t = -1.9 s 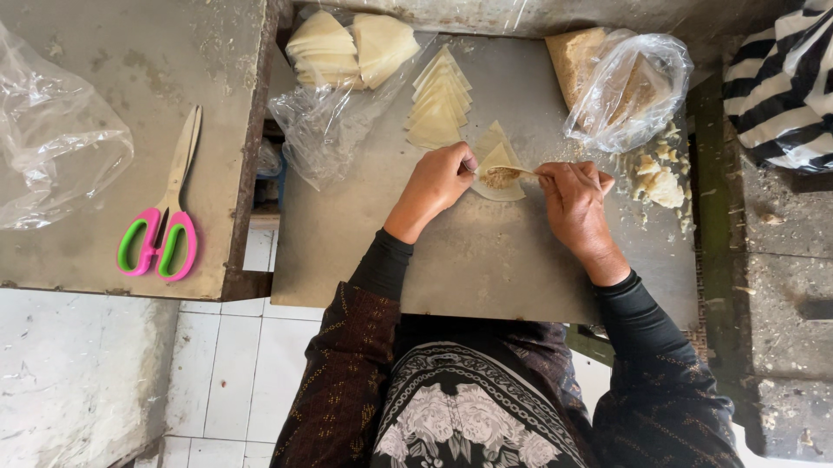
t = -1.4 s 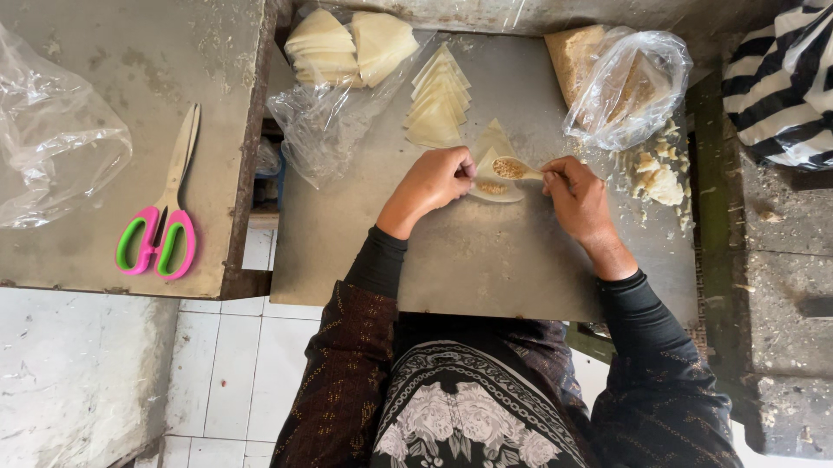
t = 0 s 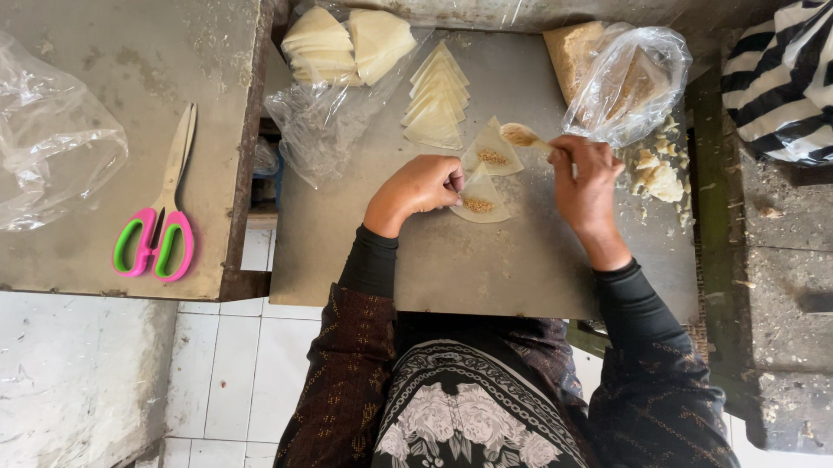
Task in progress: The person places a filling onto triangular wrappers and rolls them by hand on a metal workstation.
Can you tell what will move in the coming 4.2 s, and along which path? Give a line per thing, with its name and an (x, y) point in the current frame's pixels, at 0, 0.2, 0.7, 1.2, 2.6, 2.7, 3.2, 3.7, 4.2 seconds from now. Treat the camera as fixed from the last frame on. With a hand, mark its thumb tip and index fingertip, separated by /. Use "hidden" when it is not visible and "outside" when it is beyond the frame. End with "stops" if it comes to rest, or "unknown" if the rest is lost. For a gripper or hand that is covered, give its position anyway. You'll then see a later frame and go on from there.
small pale spoon: (534, 142) (610, 124) (615, 124) stops
left hand: (456, 202)/(453, 187) (456, 203)/(453, 189) (459, 193)/(454, 190) (448, 209)/(459, 198) (471, 215)/(471, 201) (470, 217)/(473, 206) (473, 231)/(472, 218) (473, 235)/(473, 215) (479, 221)/(476, 215)
right hand: (558, 148)/(556, 146) (646, 139)/(640, 139) (599, 148)/(610, 130) (515, 226)/(507, 214) (493, 226)/(491, 214) (494, 226)/(490, 214) (493, 232)/(491, 220) (495, 226)/(491, 215) (493, 222)/(494, 213)

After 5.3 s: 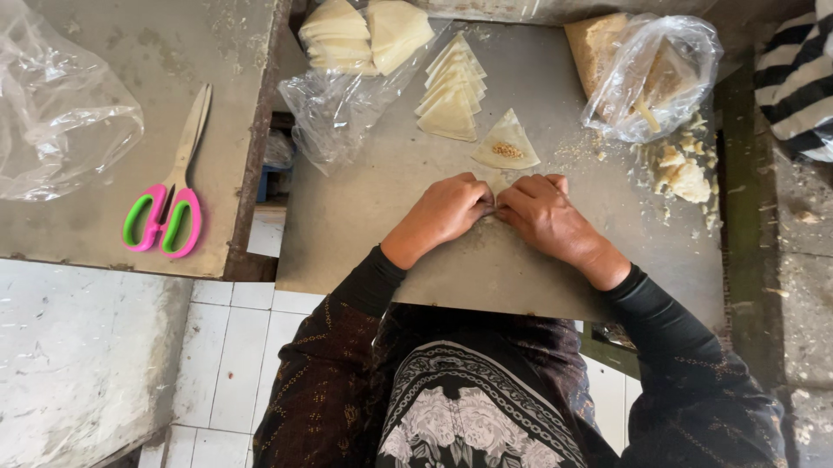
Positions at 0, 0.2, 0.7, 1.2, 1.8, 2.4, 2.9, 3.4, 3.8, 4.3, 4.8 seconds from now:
triangular pastry wrapper: (496, 200) (494, 198) (495, 193) (495, 191) (495, 186) (491, 186) (492, 184) (490, 182) (622, 178) hidden hidden
left hand: (490, 209)/(484, 204) (488, 203)/(483, 193) (487, 201)/(482, 193) (489, 195)/(483, 188) (486, 194)/(480, 185) (484, 191)/(484, 178) (482, 184)/(480, 175) (485, 185)/(480, 176) (471, 159)/(460, 150) (476, 153)/(466, 149) (488, 148)/(480, 144)
right hand: (501, 215)/(504, 205) (503, 206)/(505, 203) (506, 201)/(503, 195) (508, 197)/(504, 187) (508, 190)/(506, 176) (520, 205)/(501, 169) (514, 189)/(498, 174) (498, 189)/(497, 175) (611, 161)/(616, 153) (764, 109)/(790, 89) (536, 168)/(532, 158)

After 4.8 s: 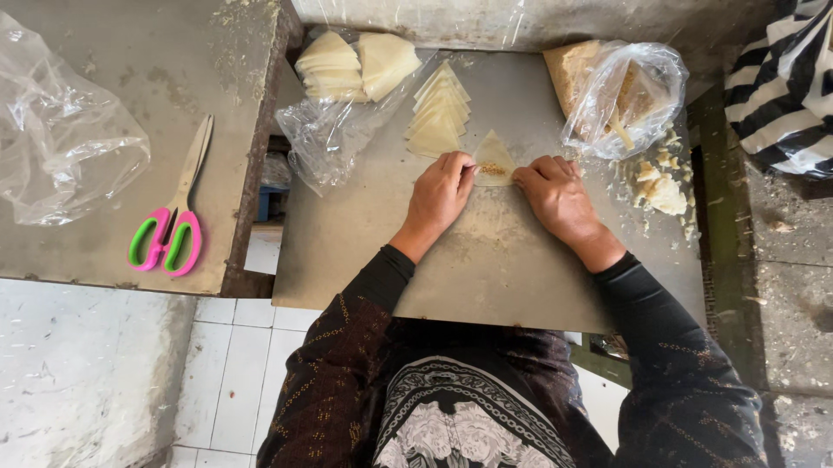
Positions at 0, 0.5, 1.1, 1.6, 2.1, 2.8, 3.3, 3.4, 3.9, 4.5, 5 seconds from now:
triangular pastry wrapper: (493, 164) (495, 176) (500, 182) (497, 178) (498, 183) (497, 178) (496, 191) (497, 191) (494, 191) stops
left hand: (476, 168)/(467, 164) (482, 179)/(478, 168) (489, 191)/(489, 173) (492, 194)/(489, 187) (491, 194)/(490, 188) (491, 201)/(489, 188) (492, 196)/(487, 191) (491, 194)/(486, 186) (489, 202)/(485, 193) (489, 197)/(484, 188) (487, 187)/(481, 182)
right hand: (522, 185)/(518, 177) (526, 187)/(519, 178) (514, 194)/(512, 176) (504, 198)/(508, 186) (511, 203)/(508, 189) (507, 204)/(502, 191) (509, 198)/(505, 191) (508, 197)/(505, 187) (500, 202)/(499, 195) (497, 196)/(499, 189) (500, 187)/(498, 181)

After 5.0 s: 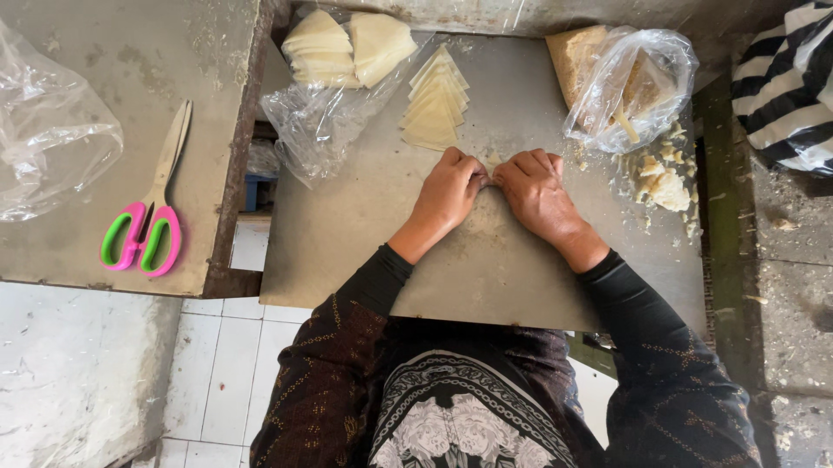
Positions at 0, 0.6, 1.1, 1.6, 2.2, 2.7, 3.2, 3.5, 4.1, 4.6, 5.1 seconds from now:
triangular pastry wrapper: (489, 178) (492, 173) (491, 167) (487, 165) (494, 156) (681, 133) hidden hidden hidden hidden hidden
left hand: (486, 178)/(480, 174) (485, 172)/(477, 170) (487, 169)/(482, 164) (478, 161)/(475, 151) (410, 131)/(402, 114) (413, 131)/(409, 117) (404, 122)/(404, 109) (403, 124)/(398, 108) (417, 132)/(403, 108) (408, 121)/(398, 110) (433, 129)/(421, 108)
right hand: (499, 179)/(498, 172) (499, 179)/(500, 169) (501, 170)/(503, 162) (515, 187)/(501, 155) (503, 165)/(500, 146) (672, 118)/(675, 112) (817, 70)/(807, 67) (470, 170)/(470, 147) (450, 142)/(445, 120) (426, 175)/(427, 143) (435, 158)/(448, 134)

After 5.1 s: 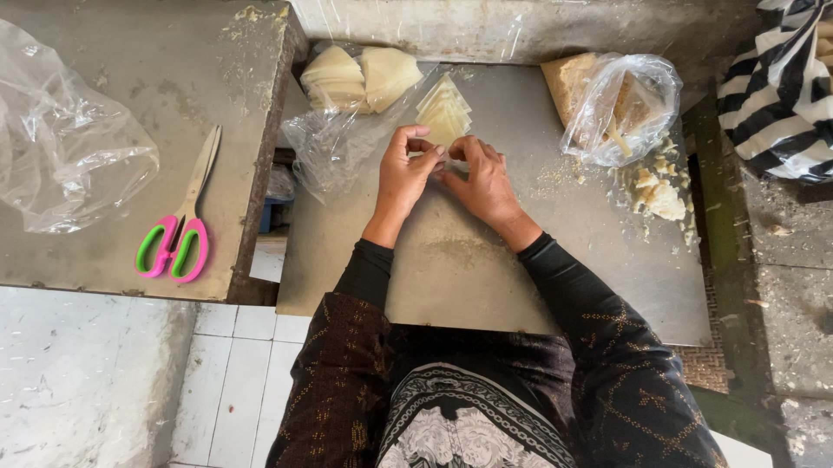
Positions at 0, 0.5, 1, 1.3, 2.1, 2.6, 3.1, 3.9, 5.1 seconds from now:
small pale spoon: (618, 139) (618, 139) (618, 139) (620, 134) (624, 124) (659, 127) (551, 169) (516, 182) (627, 140)
triangular pastry wrapper: (446, 156) (544, 118) (499, 177) (505, 187) stops
left hand: (440, 149)/(429, 131) (465, 168)/(465, 162) (483, 180)/(481, 177) (489, 186)/(481, 180) (485, 187)/(482, 179) (480, 188)/(474, 178) (479, 190)/(473, 182) (479, 189)/(474, 182) (483, 189)/(482, 180)
right hand: (443, 175)/(454, 153) (547, 114)/(549, 118) (497, 196)/(494, 188) (624, 124)/(620, 128) (629, 141)/(629, 148) (688, 148)/(676, 146) (581, 165)/(577, 165) (547, 177)/(545, 175) (551, 195)/(551, 173)

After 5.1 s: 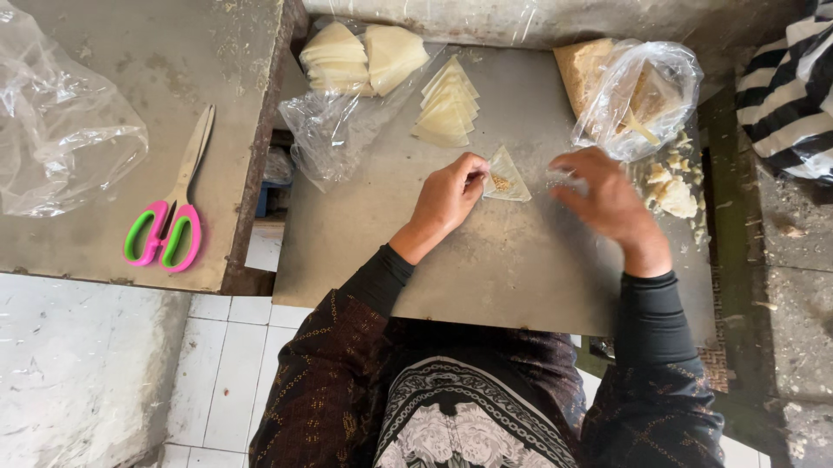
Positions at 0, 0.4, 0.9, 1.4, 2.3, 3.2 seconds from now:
left hand: (483, 177)/(482, 168) (487, 180)/(484, 169) (492, 188)/(487, 177) (495, 189)/(492, 174) (493, 200)/(493, 185) (493, 191)/(490, 181)
right hand: (554, 185)/(554, 163) (522, 194)/(518, 182) (527, 178)/(516, 171) (508, 185)/(506, 173) (511, 194)/(507, 180) (510, 193)/(509, 181)

